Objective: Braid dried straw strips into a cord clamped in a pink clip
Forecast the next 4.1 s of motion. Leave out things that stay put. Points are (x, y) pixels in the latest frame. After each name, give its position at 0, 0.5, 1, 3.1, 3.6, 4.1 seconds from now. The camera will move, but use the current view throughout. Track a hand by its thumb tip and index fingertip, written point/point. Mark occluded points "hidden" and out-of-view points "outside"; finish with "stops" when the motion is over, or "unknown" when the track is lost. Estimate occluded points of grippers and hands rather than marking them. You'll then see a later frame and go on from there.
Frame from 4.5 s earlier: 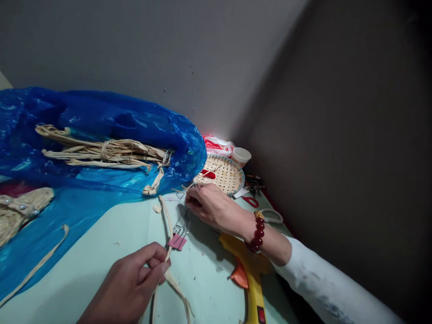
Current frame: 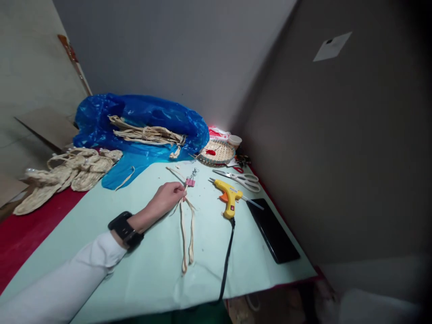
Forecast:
braided straw cord with loose strands: (184, 193) (179, 196) (185, 195) (161, 151) stops
short curled straw piece: (176, 151) (176, 151) (176, 151) hidden (175, 152) (148, 140)

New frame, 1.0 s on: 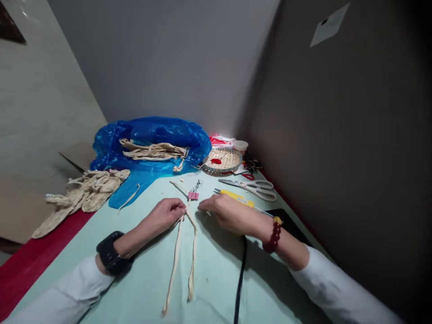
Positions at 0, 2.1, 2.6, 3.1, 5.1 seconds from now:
braided straw cord with loose strands: (186, 210) (155, 166) stops
short curled straw piece: (179, 166) hidden (177, 163) (148, 154) (176, 165)
right hand: (215, 213)/(205, 216) (160, 163)/(161, 160) (162, 151)/(161, 151) (153, 158)/(156, 159) (165, 152)/(169, 152)

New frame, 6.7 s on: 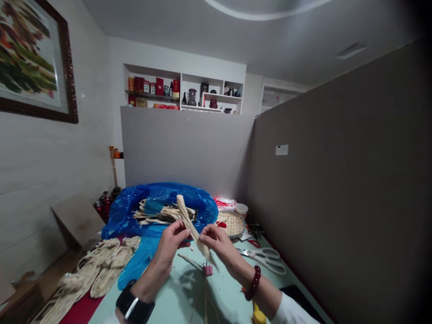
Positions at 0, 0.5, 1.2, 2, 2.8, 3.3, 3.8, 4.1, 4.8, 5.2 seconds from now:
long pale straw strip: (192, 228) (199, 241) (192, 241) (180, 239) (163, 239) (195, 262) (193, 274) (197, 277) (166, 311) (176, 311)
split-off straw strip: hidden hidden hidden (192, 234) (199, 214) (197, 227) stops
left hand: (194, 229)/(193, 230) (199, 232)/(198, 235) (194, 230)/(190, 232) (180, 225)/(179, 226) (174, 231)/(172, 239) (196, 259)/(193, 272) (171, 256)/(167, 266) (187, 261)/(190, 254) (180, 278)/(178, 283) (193, 292)/(190, 305)
right hand: (199, 237)/(201, 236) (197, 231)/(199, 234) (192, 230)/(192, 228) (189, 227)/(192, 223) (200, 223)/(201, 219) (198, 265)/(201, 274) (222, 287)/(222, 319) (210, 290)/outside (211, 301)/outside (213, 303)/(215, 303)

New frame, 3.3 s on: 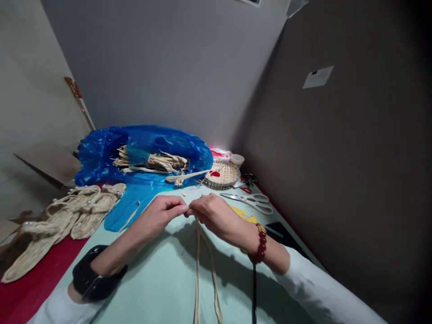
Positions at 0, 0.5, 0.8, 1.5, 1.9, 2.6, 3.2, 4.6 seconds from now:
braided straw cord with loose strands: (198, 229) (198, 229) (198, 229) (198, 229) (198, 229) (202, 225) (203, 223) (204, 220)
long pale straw strip: (188, 210) (186, 222) (191, 224) (156, 254) (169, 249) (185, 228) (188, 221) (190, 224)
left hand: (190, 207)/(186, 219) (159, 205)/(154, 216) (179, 210)/(182, 203) (171, 225)/(170, 228) (186, 233)/(184, 242) (196, 227)/(194, 232) (202, 220)/(195, 234) (195, 221)/(191, 236)
right hand: (192, 212)/(195, 220) (219, 233)/(217, 258) (206, 235)/(205, 263) (206, 243)/(213, 262) (206, 240)/(208, 239) (207, 229)/(203, 230) (205, 238)/(205, 242) (201, 223)/(202, 231)

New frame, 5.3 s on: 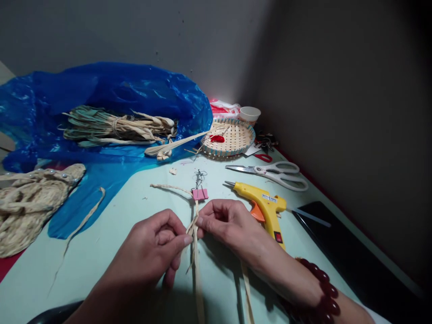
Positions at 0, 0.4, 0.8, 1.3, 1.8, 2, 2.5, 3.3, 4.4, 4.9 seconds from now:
long pale straw strip: (188, 231) (181, 244) (186, 256) (178, 265) (182, 262) (183, 265) (183, 265) (183, 263) outside (152, 291)
left hand: (196, 233)/(184, 240) (200, 234)/(188, 241) (194, 231)/(185, 245) (191, 228)/(186, 242) (183, 234)/(182, 257) (186, 236)/(185, 256) (184, 243)/(194, 243) (210, 222)/(207, 219) (202, 222)/(192, 239) (200, 226)/(201, 233)
right hand: (196, 219)/(199, 229) (193, 224)/(194, 231) (188, 226)/(192, 229) (195, 226)/(199, 230) (193, 228)/(197, 230) (197, 228)/(198, 231) (197, 227)/(194, 231) (194, 227)/(202, 223) (213, 243)/(208, 249) (181, 271)/(183, 269)

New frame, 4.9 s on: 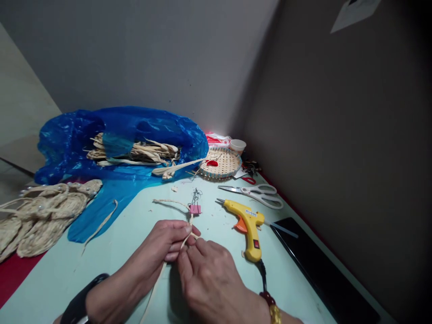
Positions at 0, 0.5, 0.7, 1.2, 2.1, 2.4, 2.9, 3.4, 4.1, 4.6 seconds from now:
braided straw cord with loose strands: (190, 229) (190, 229) (190, 230) (190, 230) (191, 230) (190, 230) (195, 232) (193, 235) stops
long pale straw strip: (159, 279) (159, 285) (160, 287) (180, 291) (191, 293) (198, 288) (211, 280) (203, 285) (206, 283) (209, 281)
right hand: (181, 264)/(181, 266) (191, 232)/(189, 237) (197, 231)/(190, 236) (195, 232)/(190, 247) (198, 234)/(191, 247) (193, 236)/(193, 249) (198, 236)/(196, 248) (201, 239)/(200, 251) (192, 266)/(185, 262) (196, 239)/(191, 237)

